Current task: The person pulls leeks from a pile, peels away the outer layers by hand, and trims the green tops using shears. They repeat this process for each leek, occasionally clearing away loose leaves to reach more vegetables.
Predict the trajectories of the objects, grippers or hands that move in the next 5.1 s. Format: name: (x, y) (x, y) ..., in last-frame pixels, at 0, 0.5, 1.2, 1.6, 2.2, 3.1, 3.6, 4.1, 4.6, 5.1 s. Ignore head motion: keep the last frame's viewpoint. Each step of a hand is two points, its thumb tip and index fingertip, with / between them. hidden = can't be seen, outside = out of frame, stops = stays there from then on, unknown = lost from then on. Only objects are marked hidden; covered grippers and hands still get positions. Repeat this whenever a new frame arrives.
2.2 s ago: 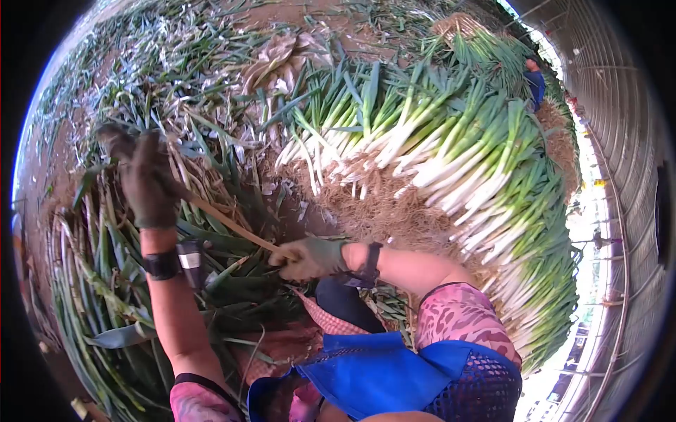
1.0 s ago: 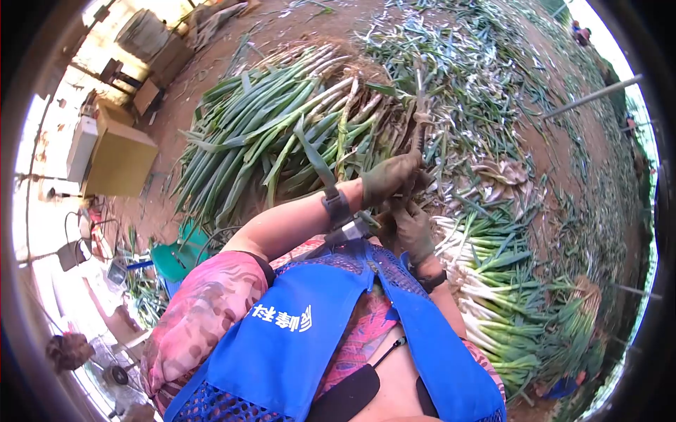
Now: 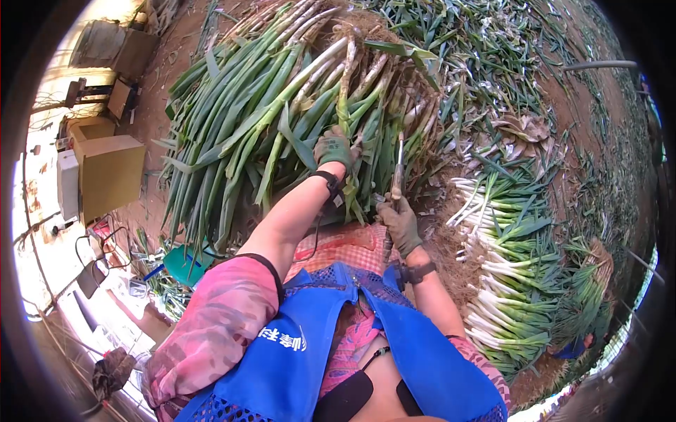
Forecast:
metal air gun with hose: (397, 179) (398, 185) (390, 157) (388, 150) (431, 164) (397, 157) (388, 126) (397, 145) (387, 192) (390, 153)
leek: (343, 105) (378, 126) (377, 151) (377, 146) (423, 180) hidden hidden hidden hidden hidden
leek: hidden hidden hidden hidden hidden (370, 134) (371, 144) (375, 145) (375, 151) (378, 155)
left hand: (351, 148)/(335, 135) (358, 154)/(358, 158) (367, 168)/(366, 173) (367, 170)/(366, 173) (371, 155)/(365, 136) (357, 175)/(344, 158) (357, 193)/(345, 176) (358, 199)/(349, 179) (359, 188)/(350, 172) (364, 193)/(354, 175)
right hand: (381, 204)/(385, 198) (390, 215)/(391, 206) (378, 173)/(381, 177) (379, 164)/(385, 168) (418, 172)/(422, 169) (383, 177)/(385, 176) (382, 141)/(384, 144) (390, 160)/(390, 162) (386, 211)/(389, 208) (385, 169)/(390, 172)

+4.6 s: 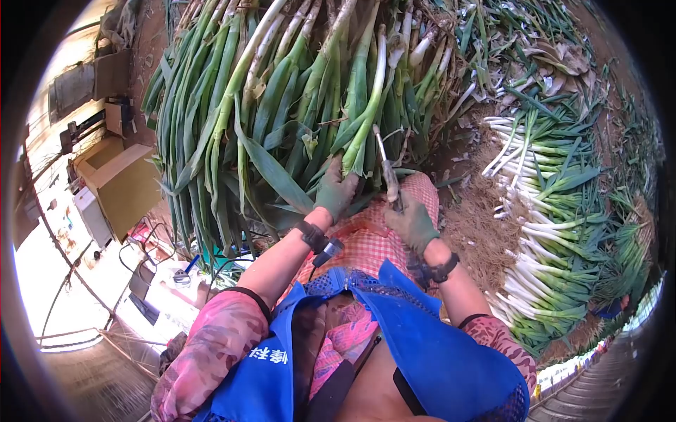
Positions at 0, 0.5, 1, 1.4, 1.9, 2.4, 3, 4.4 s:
metal air gun with hose: (389, 176) (391, 116) (399, 104) (400, 146) (410, 115) (461, 126) (380, 137) (443, 113)
leek: (369, 118) (373, 123) (376, 119) (374, 118) (398, 141) (418, 131) hidden hidden
leek: (357, 79) (357, 79) (357, 79) (357, 79) (357, 79) (363, 69) (356, 82) (414, 102)
left hand: (354, 172)/(342, 151) (361, 177)/(348, 153) (364, 181)/(356, 160) (362, 181)/(358, 160) (391, 212)/(390, 183) (367, 112)/(350, 91) (346, 130)/(352, 129) (399, 188)/(393, 166)
right hand: (388, 203)/(394, 196) (386, 141)/(395, 139) (392, 129)/(397, 131) (396, 171)/(401, 164) (397, 137)/(397, 134) (445, 142)/(454, 141) (371, 163)/(376, 160) (424, 117)/(425, 112)

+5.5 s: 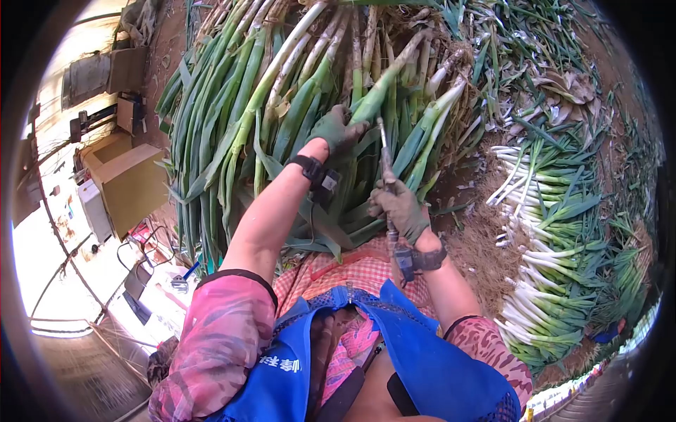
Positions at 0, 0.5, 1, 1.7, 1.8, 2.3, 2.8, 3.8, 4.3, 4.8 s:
metal air gun with hose: (387, 167) (386, 180) (416, 139) (420, 104) (420, 112) (468, 149) (427, 151) (440, 163) (408, 160) (388, 193)
leek: (370, 103) (381, 130) (390, 141) (389, 147) (390, 146) (459, 164) (443, 140) hidden hidden hidden
leek: hidden hidden hidden hidden hidden (361, 92) (361, 92) (359, 108) (365, 109) (366, 125)
left hand: (362, 123)/(346, 116) (377, 172)/(354, 158) (385, 186)/(368, 178) (372, 206)/(352, 198) (372, 209)/(351, 199) (427, 227)/(425, 204) (364, 144)/(350, 134) (360, 166)/(346, 151) (374, 147)/(360, 139) (367, 156)/(366, 162)
right hand: (379, 188)/(381, 187) (377, 203)/(385, 200) (401, 157)/(406, 162) (409, 117)/(409, 126) (410, 128)/(413, 135) (455, 161)/(460, 156) (418, 170)/(428, 163) (431, 179)/(443, 179) (402, 182)/(409, 177) (384, 220)/(390, 212)

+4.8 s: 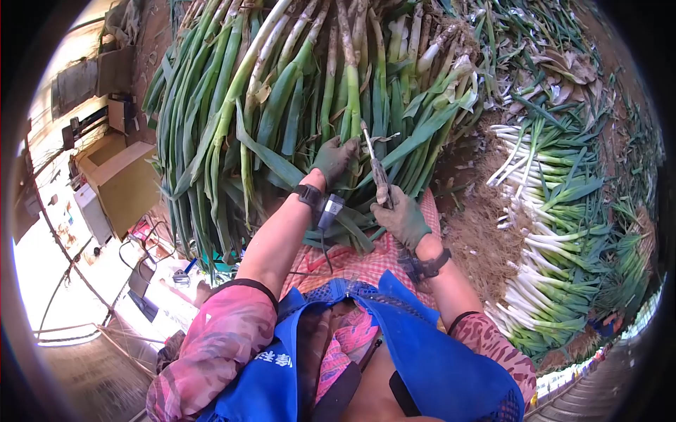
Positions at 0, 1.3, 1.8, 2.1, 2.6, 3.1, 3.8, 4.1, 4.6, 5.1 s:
metal air gun with hose: (379, 177) (402, 93) (475, 114) (420, 136) (396, 169) (385, 75) (476, 117) (464, 107) (390, 101) (435, 80)
leek: (353, 105) (396, 122) (444, 138) (444, 138) (444, 138) hidden hidden hidden hidden hidden
leek: (380, 79) hidden (381, 88) (386, 98) (380, 116) (381, 131) (453, 146) (441, 136) hidden hidden
leek: hidden hidden (339, 96) (339, 96) (339, 96) (339, 96) (339, 96) (338, 89) (341, 89) (391, 106)
left hand: (355, 139)/(355, 145) (396, 182)/(388, 187) (396, 130)/(373, 114) (392, 143)/(384, 132) (381, 172)/(387, 157) (385, 168)/(385, 171) (352, 118)/(334, 99) (333, 113)/(317, 104) (344, 117)/(324, 111) (372, 164)/(364, 140)
right hand: (376, 206)/(381, 197) (391, 116)/(400, 106) (459, 127)/(472, 128) (410, 160)/(418, 151) (394, 188)/(399, 188) (383, 101)/(393, 100) (453, 123)/(465, 125) (445, 126)/(456, 124) (372, 117)/(377, 110) (419, 69)/(408, 64)

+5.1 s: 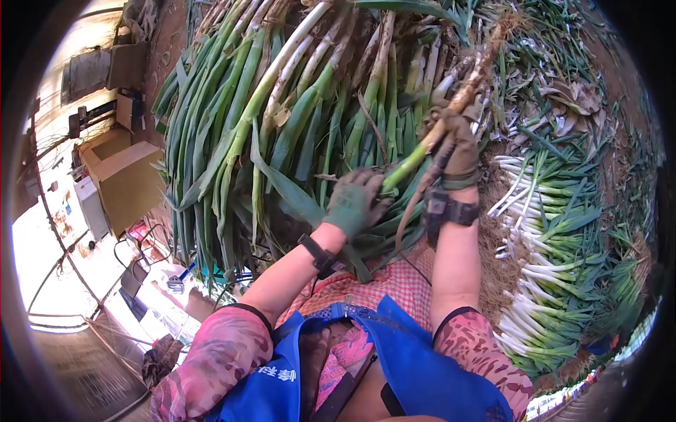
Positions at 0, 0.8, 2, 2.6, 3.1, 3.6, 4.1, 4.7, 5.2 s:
metal air gun with hose: (454, 121) (416, 157) (422, 119) (481, 142) (391, 190) (404, 116) (410, 116) (579, 189) (435, 160)
leek: (419, 155) (404, 156) (419, 167) (467, 154) (467, 149) stops
leek: (370, 97) (370, 97) (370, 97) (395, 126) (393, 133) (393, 127) (396, 126) (558, 194) hidden
pair of leeks: (250, 112) (250, 112) (250, 112) (250, 112) (250, 112) (250, 112) (250, 112) (250, 112) (264, 91)
left hand: (384, 198)/(379, 173) (388, 178)/(386, 175) (399, 201)/(397, 194) (384, 150)/(370, 135) (381, 156)/(368, 151) (380, 155)/(369, 149) (383, 154)/(368, 148) (466, 233)/(467, 222) (296, 90)/(275, 70)
right hand: (441, 110)/(429, 103) (401, 176)/(402, 181) (412, 137)/(417, 141) (468, 156)/(475, 153) (386, 206)/(391, 206) (395, 132)/(405, 136) (401, 134)/(413, 134) (580, 165)/(577, 156) (419, 172)/(427, 169)

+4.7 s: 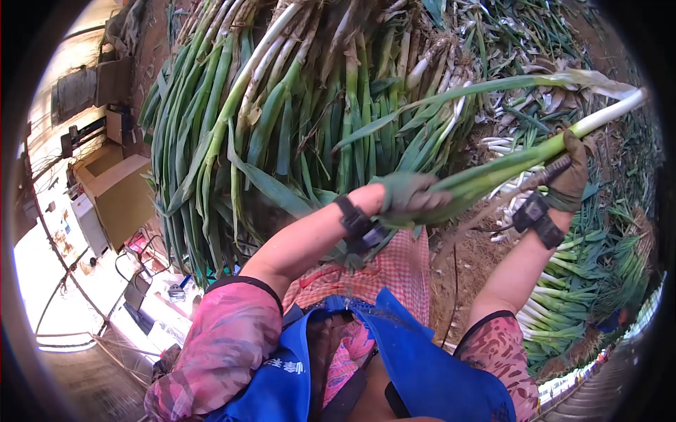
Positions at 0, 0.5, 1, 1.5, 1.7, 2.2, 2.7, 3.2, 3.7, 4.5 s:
metal air gun with hose: (565, 156) (412, 142) (378, 157) (363, 214) (367, 226) (378, 200) (386, 142) (367, 240) (378, 145) (389, 156)
pair of leeks: (227, 112) (233, 92) (322, 135) (337, 163) (339, 173) (341, 177) (352, 173) (357, 185) (357, 174) (379, 175)
left hand: (445, 213)/(447, 201) (263, 87)/(243, 72) (348, 136)/(328, 130) (345, 167)/(347, 167) (347, 177)/(349, 179) (343, 180)/(346, 186) (353, 184)/(357, 181) (355, 203)/(357, 196) (354, 205)/(358, 195) (386, 213)/(373, 193)
right hand: (563, 130)/(559, 122) (397, 157)/(405, 153) (364, 177)/(371, 176) (354, 240)/(366, 237) (360, 252)/(369, 250) (369, 219)/(374, 222) (372, 160)/(374, 165) (360, 258)/(369, 263) (370, 166)/(381, 169) (376, 168)/(382, 166)

